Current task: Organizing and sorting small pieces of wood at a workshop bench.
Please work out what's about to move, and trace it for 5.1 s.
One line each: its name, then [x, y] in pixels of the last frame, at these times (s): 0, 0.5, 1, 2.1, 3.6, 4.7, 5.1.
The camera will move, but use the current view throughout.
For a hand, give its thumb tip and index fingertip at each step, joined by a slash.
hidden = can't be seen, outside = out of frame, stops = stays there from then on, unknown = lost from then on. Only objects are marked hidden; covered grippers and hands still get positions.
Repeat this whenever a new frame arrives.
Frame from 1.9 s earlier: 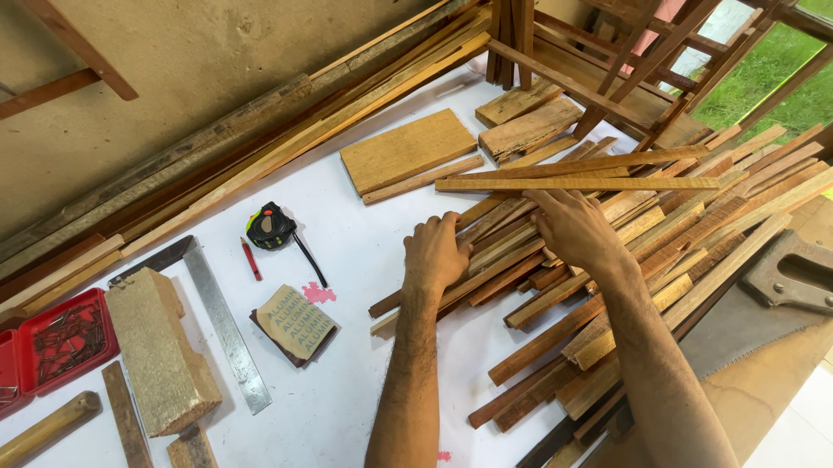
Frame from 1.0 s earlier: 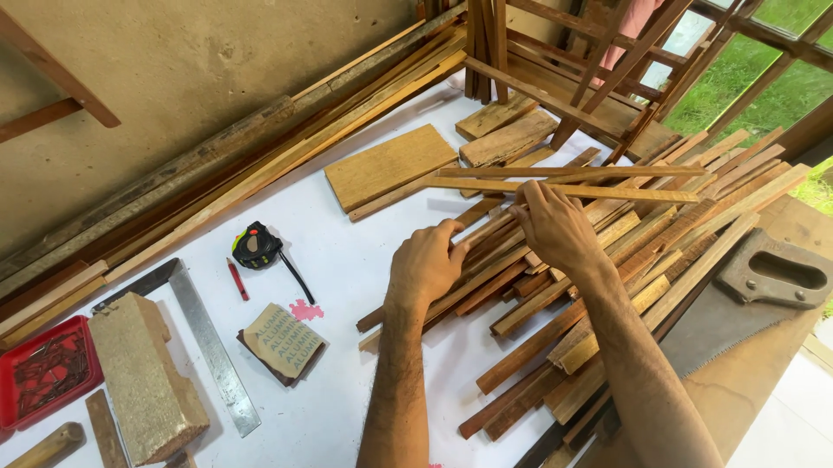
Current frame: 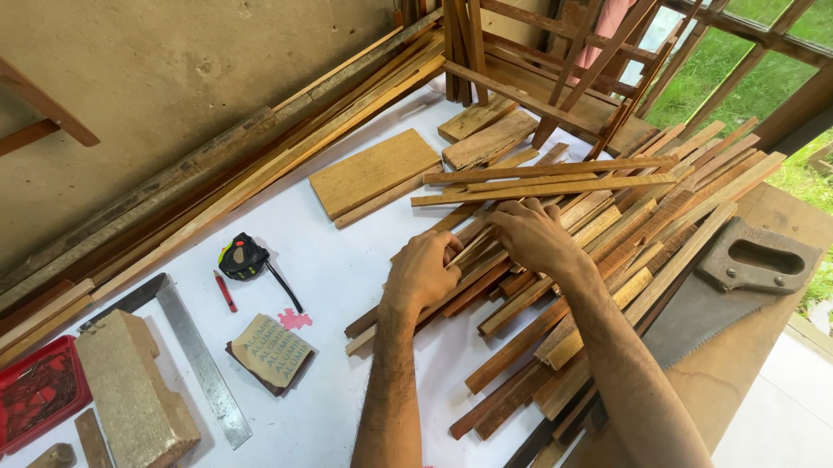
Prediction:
long brown wooden strip: [471, 247] [446, 247] [401, 278] outside outside outside outside
long weathered wooden strip: [92, 439] [92, 439] [92, 439] [92, 439] outside outside outside
left hand: [455, 271]/[456, 253] [423, 272]/[427, 251] [358, 331]/[365, 315] outside outside outside outside
right hand: [497, 235]/[483, 219] [472, 236]/[467, 222] [422, 287]/[421, 274] outside outside outside outside

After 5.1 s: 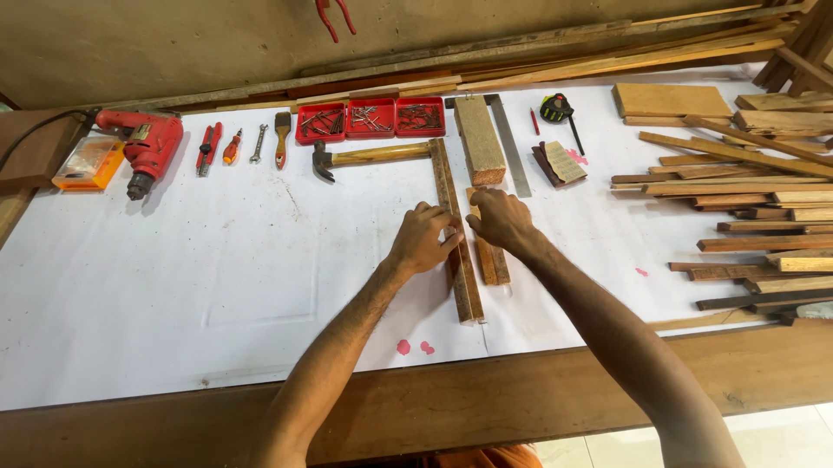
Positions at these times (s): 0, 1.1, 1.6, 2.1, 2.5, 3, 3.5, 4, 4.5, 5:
long brown wooden strip: [461, 229] [474, 150] stops
long weathered wooden strip: [450, 229] [463, 148] stops
long yellow saw-marked wooden strip: [742, 155] [742, 155] [771, 165] [763, 171] [766, 169] [774, 166] [758, 169] [765, 168] [765, 167] [770, 159]
long tan wooden strip: [765, 142] [765, 142] [822, 163] [832, 175] [830, 169] outside outside outside outside outside
left hand: [460, 237]/[455, 226] [739, 175]/[737, 163] [784, 144]/[783, 123] [786, 146]/[765, 150] [784, 145]/[764, 148] [793, 135]/[776, 140] [788, 134]/[775, 131] [784, 138]/[771, 127] [782, 138]/[766, 131] [789, 134]/[777, 118]
right hand: [468, 218]/[474, 207] [756, 184]/[764, 172] [800, 144]/[812, 139] [795, 145]/[799, 159] [793, 146]/[794, 155] [798, 133]/[803, 146] [787, 136]/[795, 129] [787, 136]/[793, 125] [784, 145]/[790, 143] [782, 144]/[786, 138]

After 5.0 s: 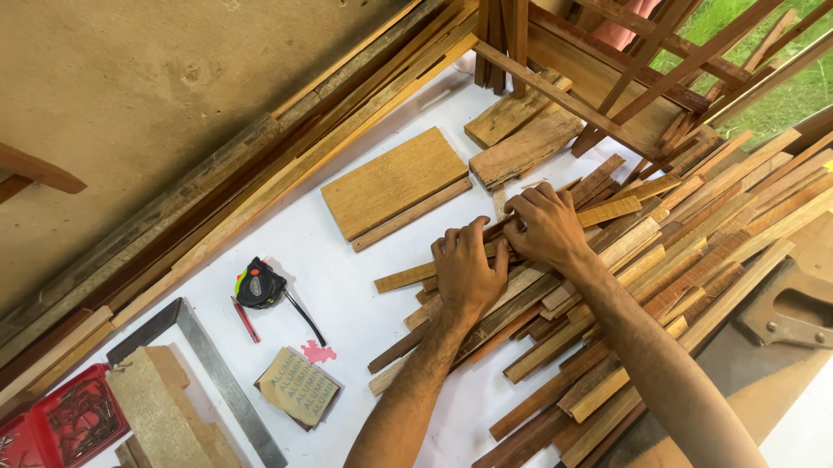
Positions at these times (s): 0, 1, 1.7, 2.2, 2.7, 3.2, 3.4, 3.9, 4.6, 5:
short dark flat wooden slat: [588, 186] [555, 233] [546, 229] [524, 251] [521, 242] [513, 236] [491, 226] [414, 305] outside outside
long yellow saw-marked wooden strip: [508, 244] [470, 241] stops
long tan wooden strip: [553, 227] [514, 253] [514, 253] [514, 253] [514, 253] hidden hidden hidden hidden hidden
left hand: [504, 243]/[485, 219] [521, 339]/[509, 267] [522, 321]/[505, 253] [513, 297]/[501, 266] [513, 275]/[507, 254] [499, 258]/[494, 247] [468, 247]/[465, 249] [340, 304]/[345, 294] outside outside
right hand: [510, 225]/[513, 209] [577, 304]/[568, 256] [547, 257]/[541, 231] [541, 245]/[535, 228] [538, 252]/[531, 248] [529, 241]/[523, 234] [518, 243]/[513, 233] [403, 350]/[403, 330] outside outside

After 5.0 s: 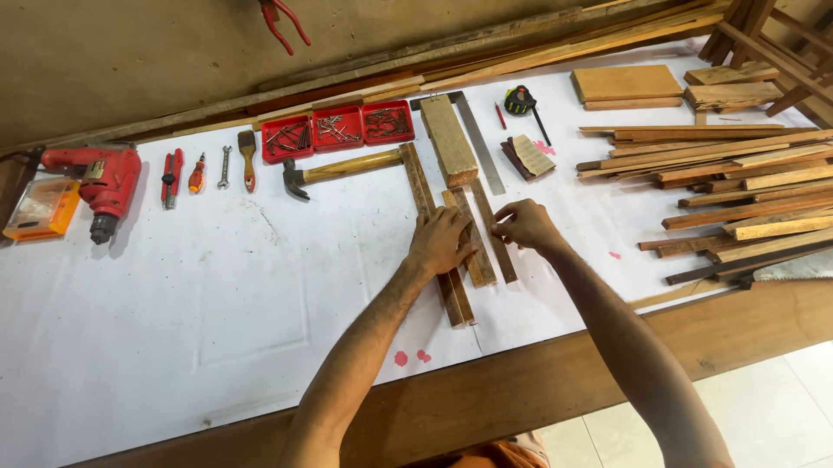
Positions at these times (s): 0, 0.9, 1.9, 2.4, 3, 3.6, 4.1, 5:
left hand: [476, 250]/[467, 217] [472, 247]/[459, 217] [428, 235]/[426, 212] [438, 236]/[423, 210] [439, 235]/[425, 209] [438, 234]/[425, 206] [430, 226]/[419, 203] [306, 178]/[311, 158]
right hand: [493, 230]/[495, 223] [481, 225]/[484, 217] [436, 225]/[453, 239] [445, 232]/[455, 245] [445, 235]/[458, 238] [449, 232]/[459, 237] [447, 217]/[456, 225] [351, 162]/[347, 156]

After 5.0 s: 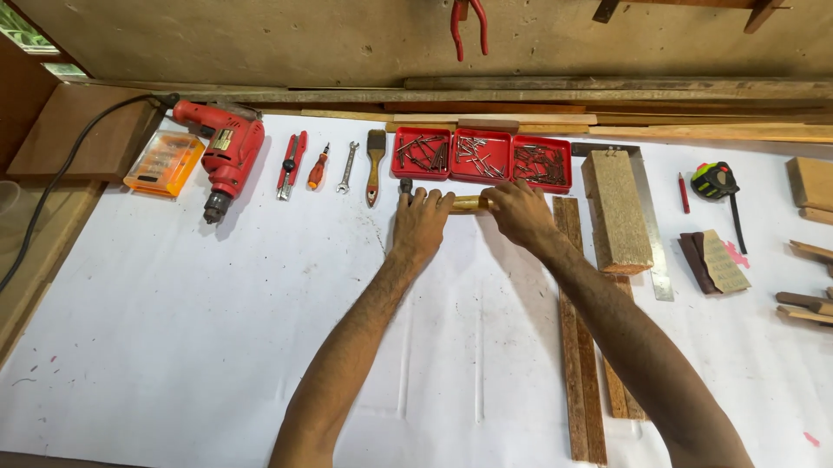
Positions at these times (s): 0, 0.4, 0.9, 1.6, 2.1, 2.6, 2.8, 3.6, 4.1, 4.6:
claw hammer with wooden handle: [465, 204] [458, 202] [442, 203] stops
left hand: [434, 215]/[448, 194] [428, 211]/[438, 190] [560, 273]/[571, 249] outside outside outside outside outside outside outside
right hand: [488, 208]/[485, 198] [478, 208]/[477, 196] [584, 266]/[585, 245] outside outside outside outside outside outside outside

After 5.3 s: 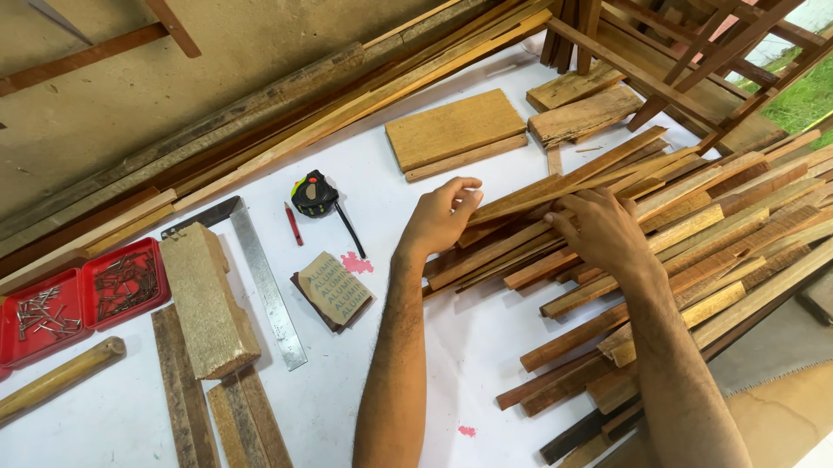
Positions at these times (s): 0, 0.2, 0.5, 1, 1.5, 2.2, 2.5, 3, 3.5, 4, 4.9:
long yellow saw-marked wooden strip: [553, 195] [543, 182] [523, 190] [535, 153] [498, 153] stops
long pale wooden strip: hidden hidden hidden [576, 179] [576, 175] [540, 175] [536, 169] stops
light golden wooden strip: hidden hidden hidden hidden hidden hidden hidden hidden [536, 162] [541, 166] [554, 161]
left hand: [480, 195]/[479, 189] [480, 211]/[475, 200] [486, 241]/[483, 198] [478, 204]/[482, 179] [489, 224]/[487, 217] [472, 191]/[468, 189] [481, 212]/[471, 186] [492, 244]/[486, 201] [475, 203]/[479, 175] [507, 232]/[506, 208] [502, 252]/[490, 225]
right hand: [547, 224]/[557, 220] [550, 210]/[552, 190] [532, 224]/[528, 199] [556, 220]/[559, 180] [549, 225]/[542, 211] [572, 227]/[550, 215] [580, 225]/[552, 211] [591, 229]/[575, 215] [586, 233]/[584, 220] [596, 225]/[572, 206] [586, 225]/[564, 203]

